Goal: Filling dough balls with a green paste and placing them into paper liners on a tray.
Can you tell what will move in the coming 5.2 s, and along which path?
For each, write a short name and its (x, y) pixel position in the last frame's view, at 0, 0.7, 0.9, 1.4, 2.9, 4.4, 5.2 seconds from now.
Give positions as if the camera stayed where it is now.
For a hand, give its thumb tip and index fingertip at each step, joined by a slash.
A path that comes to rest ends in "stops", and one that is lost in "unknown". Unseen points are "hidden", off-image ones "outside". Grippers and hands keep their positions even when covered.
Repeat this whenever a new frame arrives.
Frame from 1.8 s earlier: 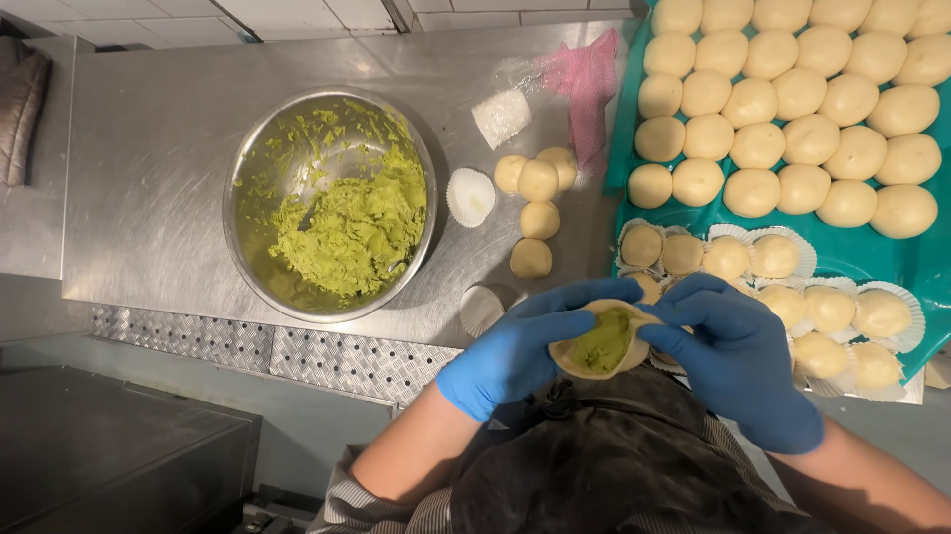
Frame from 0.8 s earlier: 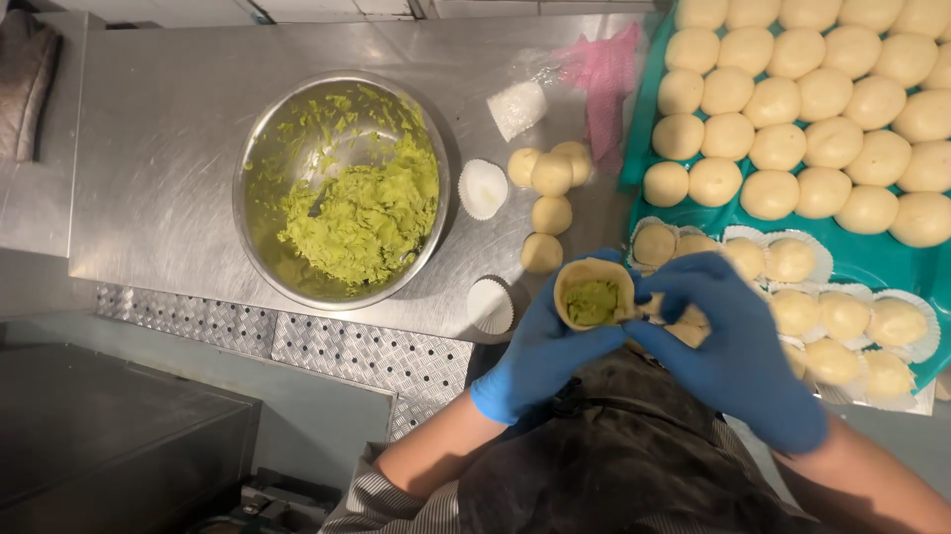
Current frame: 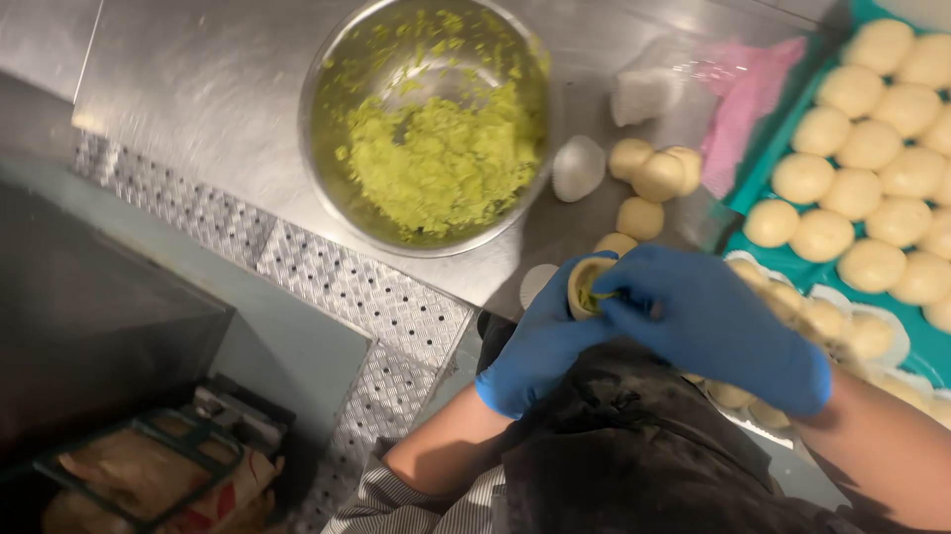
dough bun with green filling: (590, 286) (412, 272) (434, 246) (630, 284) (722, 369) (740, 347) (722, 390)
left hand: (615, 327)/(616, 264) (407, 262)/(421, 239) (420, 242)/(445, 206) (629, 288)/(661, 232) (727, 377)/(774, 336) (722, 363)/(759, 305) (729, 348)/(780, 327)
right hand: (614, 314)/(600, 293) (501, 117)/(491, 102) (550, 184)/(558, 180) (667, 311)/(677, 290) (720, 400)/(729, 330) (765, 362)/(783, 344) (724, 434)/(731, 411)

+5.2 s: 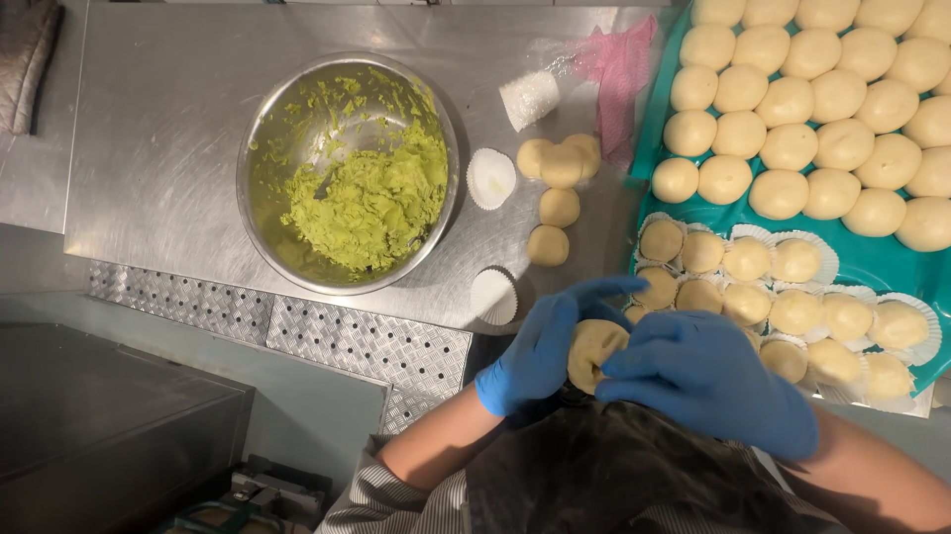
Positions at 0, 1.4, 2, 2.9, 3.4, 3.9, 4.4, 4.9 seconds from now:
dough bun with green filling: (597, 355) (578, 299) (583, 334) (622, 352) (618, 350) (684, 295) (736, 307) (696, 302)
white paper liner: (490, 178) (490, 178) (490, 178) (490, 178) (490, 178) (490, 178) (508, 189) (527, 200)
small stack of white paper liners: (490, 181) (490, 181) (490, 181) (490, 181) (490, 181) (490, 181) (505, 209) (519, 235)
left hand: (584, 316)/(637, 287) (531, 245)/(615, 247) (524, 305)/(569, 246) (595, 278)/(670, 294) (598, 258)/(690, 294) (675, 283)/(691, 222) (499, 174)/(500, 179) (506, 206)/(501, 198)
right hand: (610, 395)/(613, 372) (608, 314)/(614, 319) (587, 291)/(602, 314) (605, 379)/(640, 354) (613, 389)/(639, 362) (629, 333)/(677, 261) (724, 302)/(726, 280) (716, 299)/(675, 269)

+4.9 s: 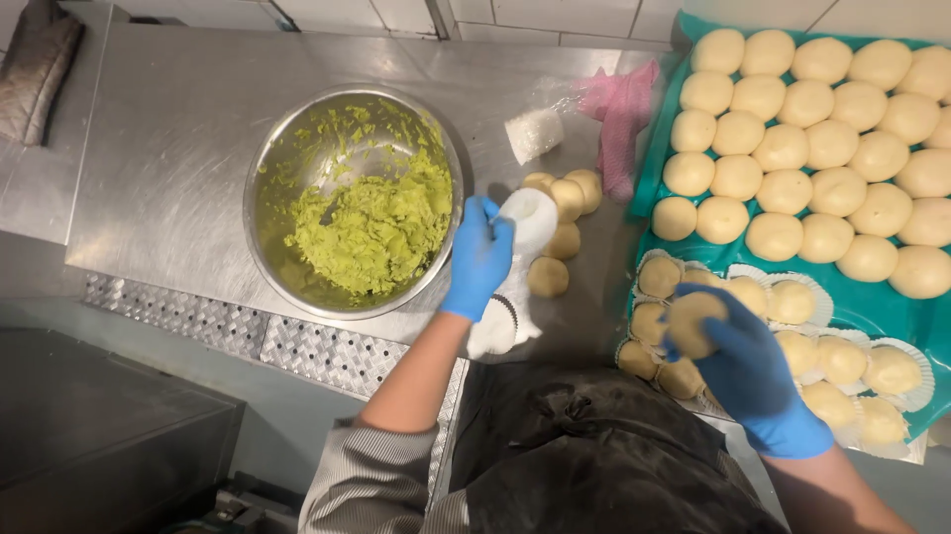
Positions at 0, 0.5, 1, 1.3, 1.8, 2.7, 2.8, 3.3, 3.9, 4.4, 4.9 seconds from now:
dough bun with green filling: (694, 323) (618, 300) (604, 318) (598, 321) (631, 337) (855, 285) (862, 285) (857, 296) (852, 296) (862, 307) (862, 307)
white paper liner: (528, 217) (586, 301) (594, 311) (590, 316) (631, 335) (860, 281) (865, 282) (853, 287) (851, 284) (865, 300) (865, 300)
small stack of white paper liners: (519, 249) (490, 235) stops
left hand: (507, 222)/(502, 213) (587, 286)/(602, 264) (574, 305)/(600, 287) (560, 302)/(590, 293) (582, 306)/(606, 320) (539, 290)/(566, 286) (541, 289)/(568, 285) (544, 286)/(571, 284) (542, 286)/(571, 284) (539, 278)/(568, 278) (549, 281)/(535, 238)
right hand: (713, 321)/(674, 289) (620, 290)/(618, 258) (600, 310)/(610, 273) (586, 339)/(608, 272) (596, 366)/(617, 304) (855, 286)/(866, 267) (852, 290)/(871, 267) (837, 302)/(839, 283) (818, 301)/(823, 273) (891, 260)/(910, 219) (890, 259)/(911, 234)

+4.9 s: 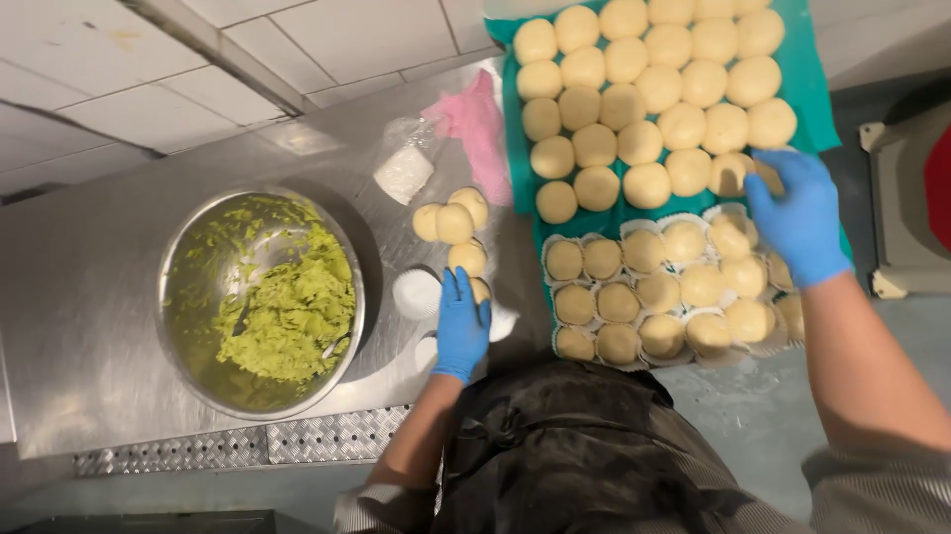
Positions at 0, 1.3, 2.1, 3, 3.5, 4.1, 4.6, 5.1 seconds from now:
plain dough ball: (475, 292) (517, 334) (502, 343) (496, 339) (506, 337) (505, 355) (526, 338) (512, 331)
left hand: (486, 304)/(458, 270) (503, 338)/(501, 313) (483, 339)/(489, 317) (477, 340)/(488, 316) (485, 334)/(498, 313) (498, 349)/(492, 320) (505, 332)/(504, 313) (499, 344)/(495, 322)
right hand: (753, 182)/(760, 154) (569, 252)/(558, 252) (617, 244)/(629, 245) (671, 234)/(686, 209) (732, 258)/(759, 234) (537, 282)/(539, 249) (534, 336)/(522, 283) (512, 350)/(511, 295)

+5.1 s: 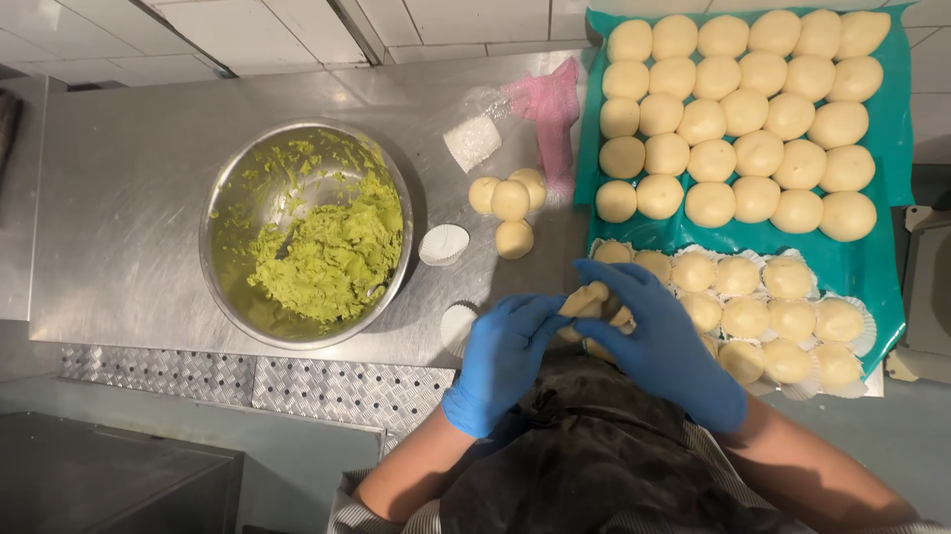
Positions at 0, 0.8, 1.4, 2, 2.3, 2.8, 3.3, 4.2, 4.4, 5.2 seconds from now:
plain dough ball: (585, 304) (608, 325) (615, 330) (617, 330) (613, 325) (614, 321) (554, 327) (308, 379) (297, 383) (298, 363)
left hand: (570, 314)/(567, 293) (577, 314)/(582, 298) (600, 323)/(590, 297) (594, 335)/(591, 314) (601, 342)/(587, 302) (585, 329)/(577, 294) (520, 328)/(520, 310) (262, 372)/(311, 356) (249, 376)/(299, 361) (252, 351)/(297, 339)
right hand: (578, 324)/(586, 271) (603, 319)/(609, 290) (616, 318)/(612, 313) (608, 342)/(607, 304) (614, 324)/(613, 307) (611, 306)/(621, 283) (556, 335)/(544, 295) (336, 244)/(341, 231) (326, 210)/(333, 202) (341, 304)/(358, 302)

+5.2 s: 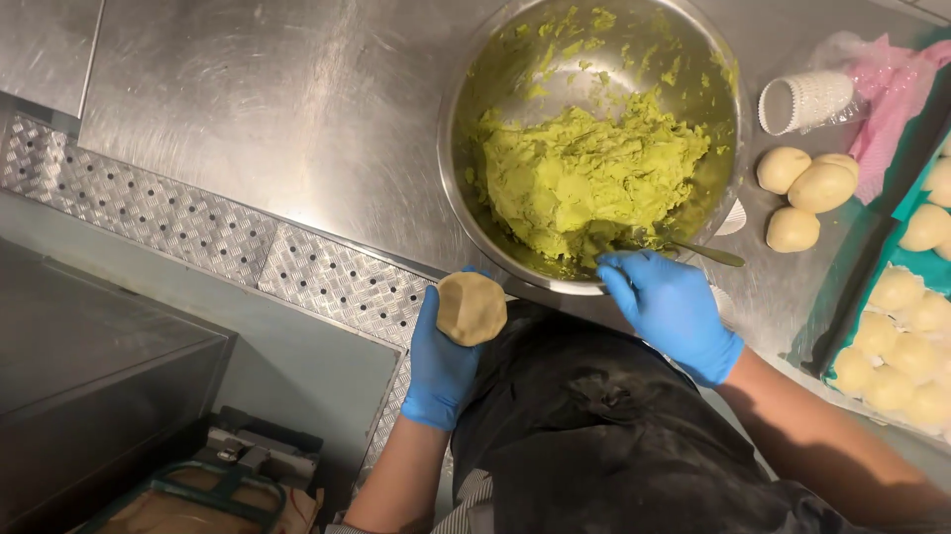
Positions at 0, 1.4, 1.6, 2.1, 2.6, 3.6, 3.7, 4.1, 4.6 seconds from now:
plain dough ball: (470, 309) (486, 299) (488, 297) (489, 294) (489, 295) (456, 305) (432, 316) (418, 326) (479, 302)
metal spoon: (681, 246) (630, 233) (611, 229) (603, 220) (608, 221) (614, 263) (611, 268) (629, 245) (672, 258)
left hand: (418, 279)/(462, 276) (444, 276)/(488, 268) (445, 274)/(491, 268) (450, 276)/(490, 267) (446, 267)/(492, 264) (418, 290)/(447, 279) (387, 300)/(428, 282) (375, 313)/(415, 293) (433, 272)/(477, 266)
right hand: (606, 269)/(617, 270) (620, 230)/(626, 238) (612, 242)/(621, 244) (625, 246)/(632, 251) (621, 224)/(647, 243) (636, 280)/(631, 275) (634, 272)/(635, 270) (667, 267)/(645, 238) (635, 285)/(631, 263)

